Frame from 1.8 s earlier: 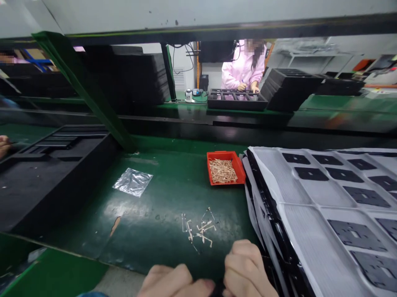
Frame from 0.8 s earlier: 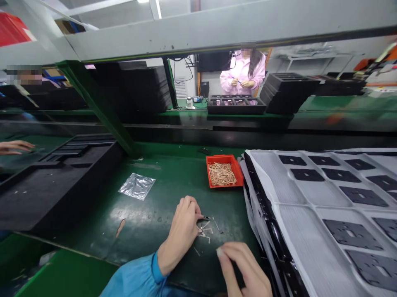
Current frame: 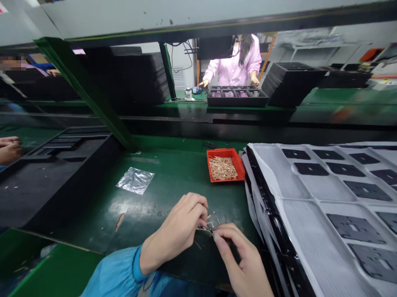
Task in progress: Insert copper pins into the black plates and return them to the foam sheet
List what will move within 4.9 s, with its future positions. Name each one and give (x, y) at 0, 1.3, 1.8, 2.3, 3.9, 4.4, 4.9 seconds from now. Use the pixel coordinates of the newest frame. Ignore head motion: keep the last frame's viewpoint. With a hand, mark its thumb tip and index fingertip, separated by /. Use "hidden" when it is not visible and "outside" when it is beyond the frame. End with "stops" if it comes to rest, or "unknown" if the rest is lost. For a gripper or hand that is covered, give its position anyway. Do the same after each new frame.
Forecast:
black plate: (311, 169) (311, 169) (312, 167) (228, 227) hidden hidden (212, 257)
thin dark copper pin: (207, 230) (212, 270) hidden hidden hidden hidden hidden
left hand: (196, 214)/(203, 224) (213, 260)/(195, 215) (322, 167)/(314, 157) (228, 221)/(225, 225) unknown
right hand: (218, 236)/(213, 242) (216, 267)/(206, 271) unknown

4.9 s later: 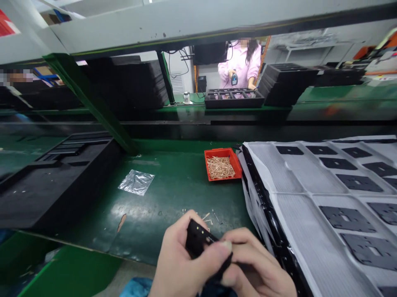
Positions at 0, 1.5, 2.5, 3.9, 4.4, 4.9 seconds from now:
black plate: (207, 247) (210, 276) (206, 277) (193, 141) (203, 141) (203, 141)
thin dark copper pin: hidden (211, 217) (211, 217) (211, 217) (214, 205) (211, 206)
left hand: (228, 236)/(200, 250) (217, 274)/(221, 257) (214, 282)/(221, 258) (193, 137)/(191, 138) (208, 207)/(211, 210) (208, 207)/(215, 213)
right hand: (222, 270)/(222, 264) (239, 283)/(241, 281) (230, 288)/(236, 278) (220, 247)/(212, 255) unknown

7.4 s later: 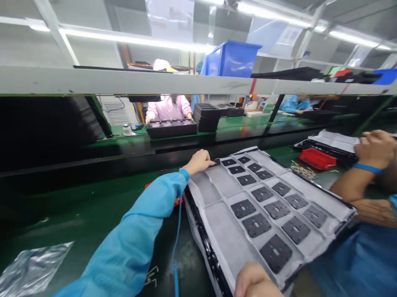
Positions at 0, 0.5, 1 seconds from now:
black plate: (215, 162) (160, 259) (150, 270)
left hand: (215, 160)/(212, 159) (158, 258)/(160, 259) (149, 277)/(161, 266)

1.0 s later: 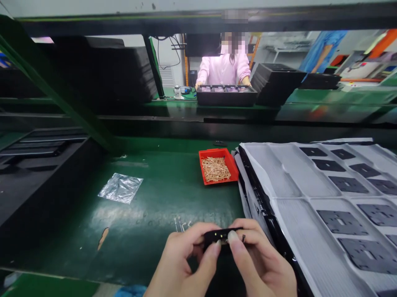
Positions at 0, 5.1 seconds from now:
black plate: (222, 238) (205, 146)
left hand: (220, 243)/(230, 237) (185, 226)/(190, 236)

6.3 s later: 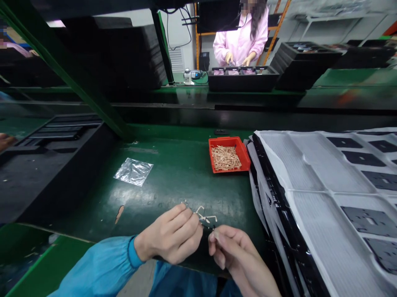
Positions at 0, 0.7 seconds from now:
left hand: (197, 231)/(199, 231) (207, 238)/(210, 230)

